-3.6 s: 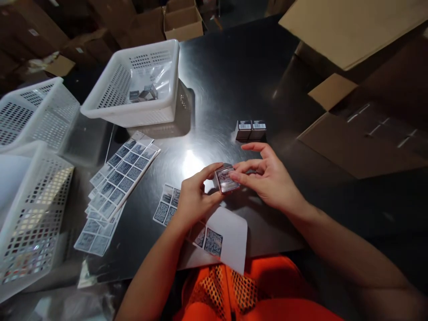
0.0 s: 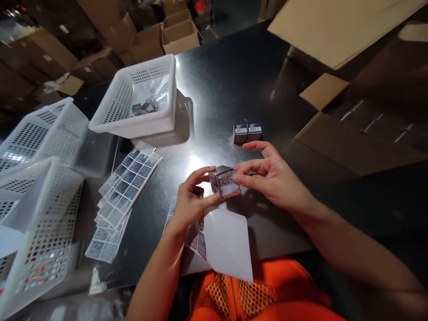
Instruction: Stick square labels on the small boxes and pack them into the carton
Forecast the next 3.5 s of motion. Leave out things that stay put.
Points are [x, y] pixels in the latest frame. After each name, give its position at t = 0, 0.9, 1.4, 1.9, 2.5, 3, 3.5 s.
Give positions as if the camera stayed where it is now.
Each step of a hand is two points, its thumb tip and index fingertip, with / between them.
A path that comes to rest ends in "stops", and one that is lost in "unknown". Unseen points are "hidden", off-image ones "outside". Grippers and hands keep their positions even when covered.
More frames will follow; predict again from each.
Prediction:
small shiny box: [225, 182] [225, 182] [224, 182] [236, 193] [375, 99] hidden hidden
label sheet with peeled white backing: [214, 236] [215, 236] [215, 238] [216, 237] [217, 236] [211, 228] [207, 207]
square black label: [228, 184] [228, 184] [227, 184] [236, 199] hidden hidden hidden
right hand: [232, 176]/[242, 149] [232, 176]/[241, 150] [229, 178]/[242, 151] [240, 196]/[228, 167] [352, 111]/[362, 86] unknown

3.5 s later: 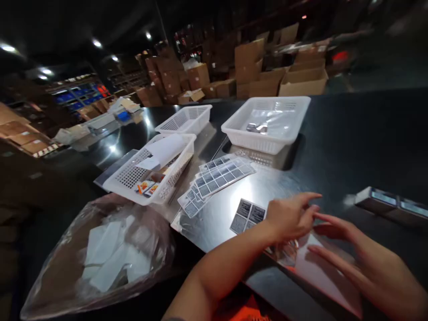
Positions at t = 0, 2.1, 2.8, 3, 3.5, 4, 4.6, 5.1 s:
small shiny box: [411, 214] [409, 220] [337, 232] [346, 222] [322, 230] [335, 242] stops
label sheet with peeled white backing: [301, 250] [303, 269] [339, 302] [340, 305] [338, 315] [342, 300] [343, 300] [346, 300]
square black label: hidden hidden [406, 200] outside [374, 228] [376, 249] [368, 244] [369, 245]
left hand: [318, 211]/[321, 196] [311, 217]/[309, 219] [353, 260]/[342, 213] [350, 247]/[324, 206] [338, 245]/[327, 217] [339, 246]/[338, 223] [340, 247]/[337, 223] [343, 248]/[338, 224]
right hand: [315, 243]/[314, 220] [391, 213]/outside [388, 250]/[407, 211] [375, 241]/outside [367, 275]/[393, 251] [391, 247]/[403, 230] [382, 243]/[409, 238] [380, 243]/[410, 238]

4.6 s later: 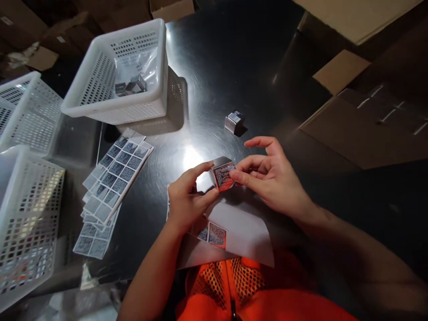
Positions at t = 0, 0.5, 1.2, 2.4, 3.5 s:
small shiny box: [223, 175] [223, 175] [193, 156] [219, 180] [219, 181]
label sheet with peeled white backing: [226, 232] [227, 232] [201, 206] [216, 240] [221, 247]
square black label: [225, 177] [226, 176] [194, 154] [209, 182] [208, 182]
left hand: [220, 183]/[211, 164] [221, 184]/[212, 165] [196, 167]/[181, 153] [219, 194]/[208, 167] [217, 194]/[211, 169]
right hand: [227, 173]/[246, 149] [228, 172]/[246, 148] [212, 210]/[209, 200] [231, 180]/[237, 142] [227, 181]/[241, 147]

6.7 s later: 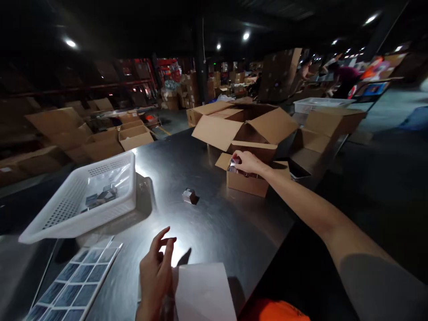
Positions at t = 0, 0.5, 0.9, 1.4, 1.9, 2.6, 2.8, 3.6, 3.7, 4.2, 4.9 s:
small shiny box: [189, 195] [189, 195] [189, 195] [189, 195] [189, 195] [189, 195] [188, 196] [182, 237] [184, 239] [196, 246] [198, 246]
label sheet with peeled white backing: [195, 292] [187, 289] [186, 287] [187, 262] [189, 268] [180, 273] [192, 275] [209, 281] [208, 279] [211, 284] [213, 283]
square black label: hidden hidden hidden hidden hidden hidden [179, 172] [178, 224] [188, 213] [189, 236] [190, 236]
left hand: [170, 238]/[167, 230] [169, 240]/[167, 231] [166, 241]/[163, 231] [147, 241]/[148, 236] [152, 241]/[155, 237] [147, 241]/[146, 240] [151, 241]/[151, 241] [182, 244]/[170, 229] [184, 245]/[172, 227] [191, 249]/[183, 229] [192, 250]/[184, 229]

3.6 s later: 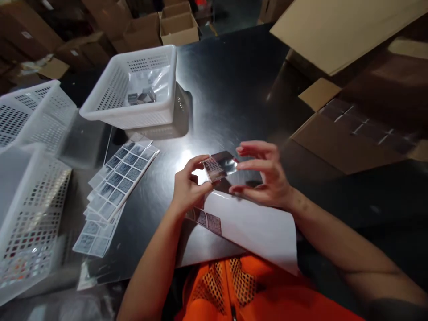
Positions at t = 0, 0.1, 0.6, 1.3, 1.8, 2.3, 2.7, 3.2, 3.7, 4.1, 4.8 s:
small shiny box: [215, 169] [216, 170] [226, 181] [228, 182] [221, 176] [199, 161] [199, 163] [224, 182] [213, 177] [225, 187] [227, 188]
label sheet with peeled white backing: [239, 225] [238, 222] [241, 228] [243, 228] [243, 223] [221, 193] [223, 205] [244, 221] [242, 219] [240, 230] [241, 229]
square black label: [225, 161] [245, 154] [233, 178] [233, 178] [226, 173] [202, 159] hidden hidden hidden hidden hidden
square black label: hidden hidden hidden hidden hidden hidden [253, 191] [247, 142] [248, 154] [228, 183] [228, 183]
left hand: [219, 179]/[209, 159] [221, 181]/[212, 158] [226, 187]/[223, 165] [227, 188]/[224, 165] [223, 182]/[215, 162] [203, 171]/[192, 155] [208, 170]/[195, 157] [223, 189]/[221, 162] [220, 182]/[216, 163] [225, 192]/[226, 172] [224, 191]/[226, 171]
right hand: [233, 183]/[238, 168] [248, 170]/[255, 159] [236, 173]/[244, 152] [235, 172]/[245, 153] [235, 170]/[254, 150] [222, 196]/[218, 197] [254, 218]/[254, 211] [240, 184]/[260, 150] [255, 162]/[257, 156] [233, 178]/[235, 145] [231, 177]/[239, 150]

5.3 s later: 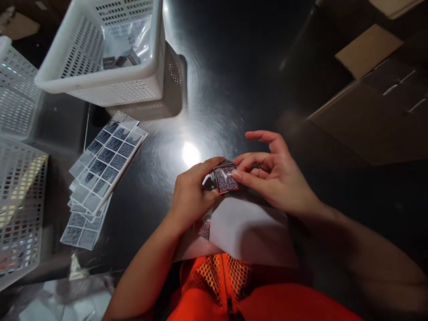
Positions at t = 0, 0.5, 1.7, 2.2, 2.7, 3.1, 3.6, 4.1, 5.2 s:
small shiny box: [225, 177] [224, 187] hidden hidden hidden hidden hidden hidden hidden
label sheet with peeled white backing: [241, 232] [244, 233] [231, 207] [312, 143] [324, 162] [289, 210] [265, 205] [258, 217] [283, 241]
small cardboard carton: [381, 111] [381, 111] [424, 104] [392, 105] [357, 128] [315, 149] [335, 150] [339, 151] [328, 144]
square black label: [227, 178] [225, 193] hidden hidden hidden hidden hidden hidden hidden
left hand: [221, 185]/[225, 161] [227, 190]/[221, 162] [215, 167]/[207, 153] [371, 71]/[349, 86] [361, 82]/[333, 84] [308, 142]/[293, 125] [332, 156]/[299, 150] [306, 175]/[284, 159] [308, 195]/[301, 162]
right hand: [232, 175]/[244, 137] [233, 191]/[227, 147] outside outside outside outside outside unknown

